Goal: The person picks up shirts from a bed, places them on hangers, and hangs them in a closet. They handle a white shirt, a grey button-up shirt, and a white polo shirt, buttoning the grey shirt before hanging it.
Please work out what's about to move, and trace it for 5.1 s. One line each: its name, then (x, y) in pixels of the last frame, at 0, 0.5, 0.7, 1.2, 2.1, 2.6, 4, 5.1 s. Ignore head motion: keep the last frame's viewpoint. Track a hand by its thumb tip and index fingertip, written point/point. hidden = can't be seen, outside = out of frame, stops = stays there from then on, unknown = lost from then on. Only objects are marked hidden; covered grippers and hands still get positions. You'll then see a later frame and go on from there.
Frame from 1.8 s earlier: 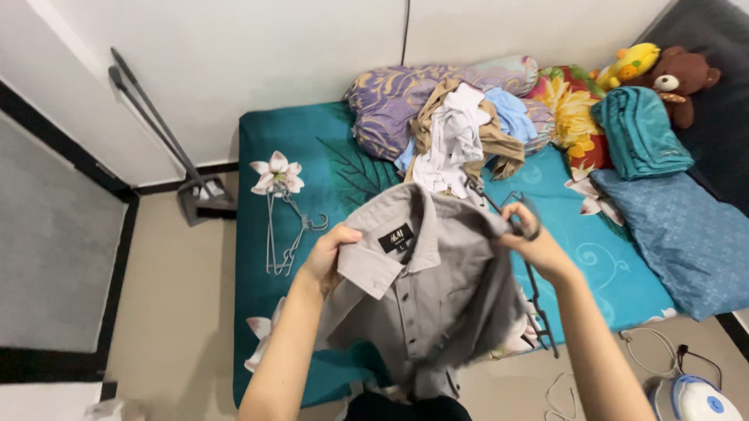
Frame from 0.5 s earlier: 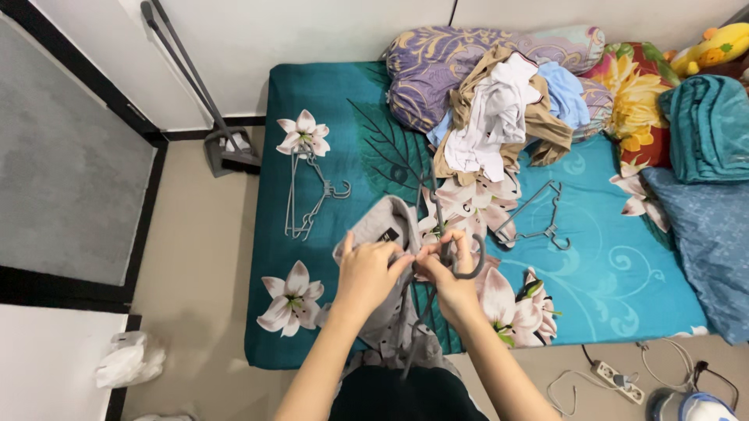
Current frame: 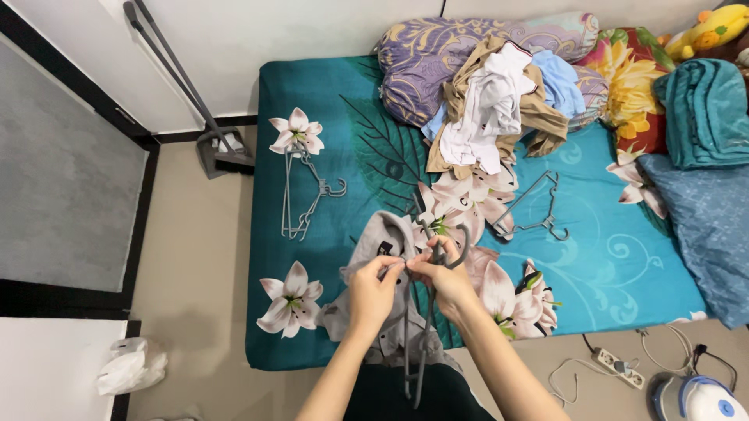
grey button-up shirt: (386, 298) (388, 295) (394, 291) (394, 285) (394, 299) (396, 303) (392, 302) (408, 270)
grey plastic hanger: (428, 281) (446, 254) (474, 237) (487, 236) (443, 260) (443, 255) (457, 259) (504, 259)
left hand: (400, 264)/(399, 262) (416, 277)/(418, 275) (385, 270)/(384, 282) (363, 247)/(343, 232) (416, 274)/(410, 268) (414, 273)/(418, 275) (381, 292)/(378, 300) (349, 220)/(368, 204)
right hand: (412, 263)/(429, 245) (427, 255)/(446, 241) (450, 245)/(471, 234) (453, 254)/(477, 245) (421, 270)/(435, 254) (424, 271)/(436, 257) (442, 278)/(458, 265) (490, 285)/(506, 274)

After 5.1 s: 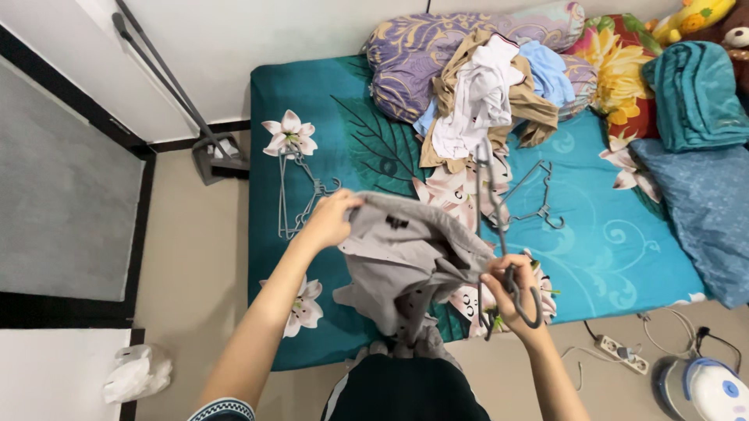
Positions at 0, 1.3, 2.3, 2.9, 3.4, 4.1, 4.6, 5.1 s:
grey button-up shirt: (404, 267) (372, 243) (370, 268) (336, 260) (334, 252) (344, 263) (370, 266) (376, 286)
grey plastic hanger: (497, 251) (446, 255) (447, 256) (379, 211) (364, 193) (383, 199) (382, 217) (394, 245)
left hand: (344, 221)/(362, 204) (388, 260)/(407, 232) (408, 241)/(430, 231) (322, 202)/(360, 183) (312, 192)/(343, 167) (341, 197)/(368, 172) (355, 223)/(353, 205) (385, 262)/(391, 236)
right hand: (485, 278)/(500, 267) (443, 245)/(434, 235) (455, 290)/(456, 237) (455, 247)/(451, 237) (432, 261)/(426, 251) (432, 293)/(432, 281) (449, 260)/(447, 250) (451, 250)/(453, 238)

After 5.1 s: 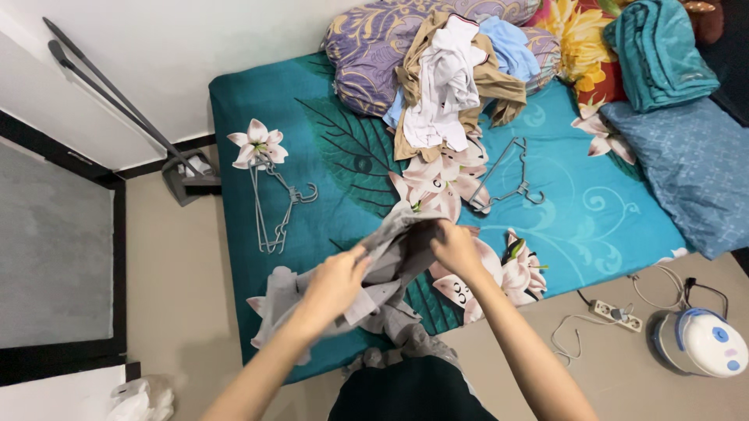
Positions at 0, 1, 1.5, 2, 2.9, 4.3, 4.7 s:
grey button-up shirt: (363, 287) (331, 273) (376, 309) outside outside outside outside
grey plastic hanger: (374, 243) (271, 222) (367, 211) (583, 317) outside outside outside
left hand: (368, 262)/(371, 234) (270, 217)/(265, 211) (346, 205)/(345, 197) (546, 298)/(539, 261) outside outside outside
right hand: (434, 239)/(435, 227) (454, 221)/(449, 191) (465, 243)/(462, 223) (631, 329)/(639, 236) outside (622, 397)/(598, 388) outside/(576, 362)

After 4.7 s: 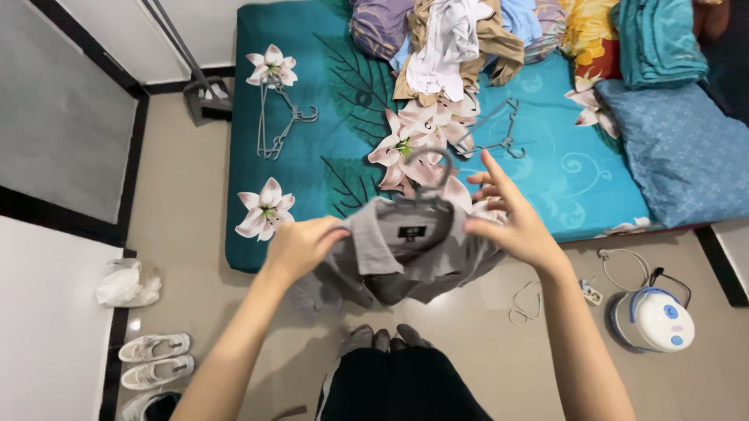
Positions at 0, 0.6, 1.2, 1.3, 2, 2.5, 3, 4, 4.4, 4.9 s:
grey button-up shirt: (398, 263) (381, 190) (387, 180) (387, 191) (385, 199) (385, 205) (386, 205) (387, 207) (386, 196) (388, 187)
grey plastic hanger: (419, 207) (379, 109) stops
left hand: (347, 232)/(341, 225) (336, 135)/(330, 137) (357, 139)/(354, 133) (369, 158)/(369, 154) (378, 179)/(383, 176) (384, 177)/(383, 176) (384, 177)/(382, 181) (384, 180)/(375, 177) (381, 178)/(381, 173) (378, 158)/(383, 155)
right hand: (469, 222)/(473, 173) (462, 157)/(464, 157) (424, 144)/(425, 133) (396, 162)/(400, 160) (384, 180)/(390, 176) (390, 186)/(389, 185) (389, 185)/(388, 185) (390, 188)/(388, 187) (387, 176)/(390, 172) (387, 163)/(389, 160)

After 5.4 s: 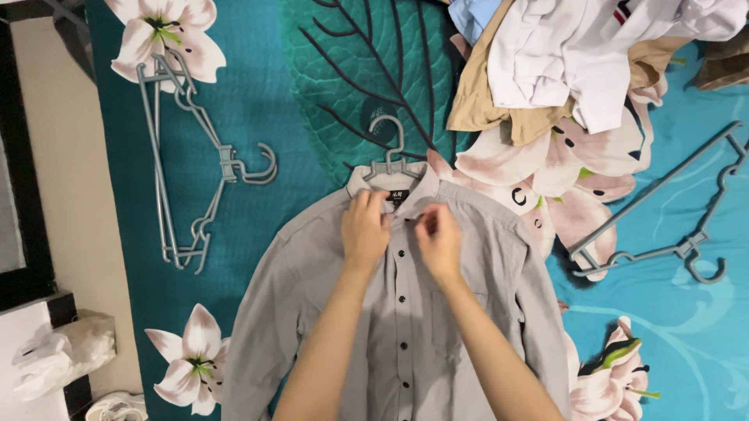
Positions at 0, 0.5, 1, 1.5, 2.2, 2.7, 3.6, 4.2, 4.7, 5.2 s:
grey button-up shirt: (401, 306) (400, 311) (391, 346) (391, 337) (395, 311) (400, 309) stops
grey plastic hanger: (392, 172) (392, 172) (392, 205) (399, 194) (389, 184) stops
left hand: (386, 217)/(385, 195) (328, 222)/(309, 216) (284, 250)/(268, 256) (308, 235)/(293, 248) (388, 230)/(384, 226) (393, 222)/(391, 220) (395, 224)/(397, 223) (390, 217)/(396, 213) (390, 221)/(394, 212) (390, 221)/(395, 201)
right hand: (421, 223)/(427, 214) (474, 223)/(475, 188) (533, 250)/(511, 221) (413, 251)/(424, 238) (408, 233)/(429, 218) (405, 227)/(427, 219) (406, 226)/(424, 217) (399, 231)/(422, 221) (397, 228)/(412, 215) (393, 227)/(408, 212)

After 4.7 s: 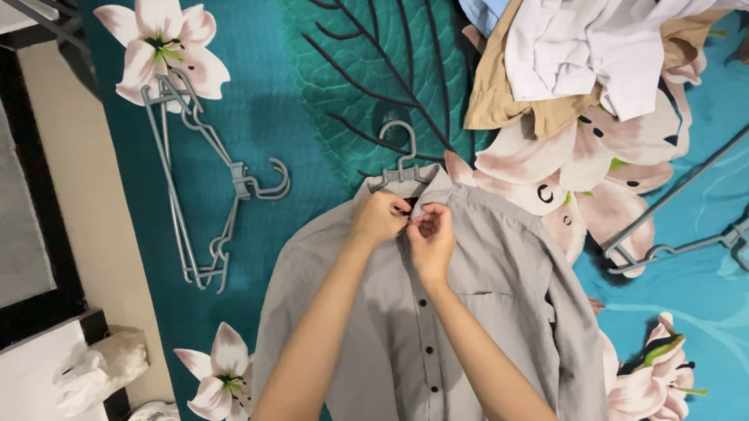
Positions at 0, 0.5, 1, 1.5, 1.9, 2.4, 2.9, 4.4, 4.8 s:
grey button-up shirt: (423, 306) (421, 305) (421, 304) (419, 306) (421, 307) (421, 307) (420, 307) (411, 361) outside
grey plastic hanger: (404, 178) (404, 178) (404, 178) (404, 178) (404, 178) (404, 178) (404, 178) (406, 233) outside
left hand: (403, 218)/(407, 209) (403, 218)/(407, 197) (400, 215)/(399, 191) (400, 214)/(393, 188) (403, 216)/(399, 191) (401, 217)/(399, 193) (399, 218)/(402, 188) (318, 285)/(284, 283) outside
right hand: (410, 224)/(425, 210) (407, 224)/(421, 208) (408, 223)/(421, 210) (413, 223)/(424, 215) (418, 223)/(430, 222) (414, 225)/(432, 217) (405, 226)/(421, 214) (584, 246)/(578, 234) outside

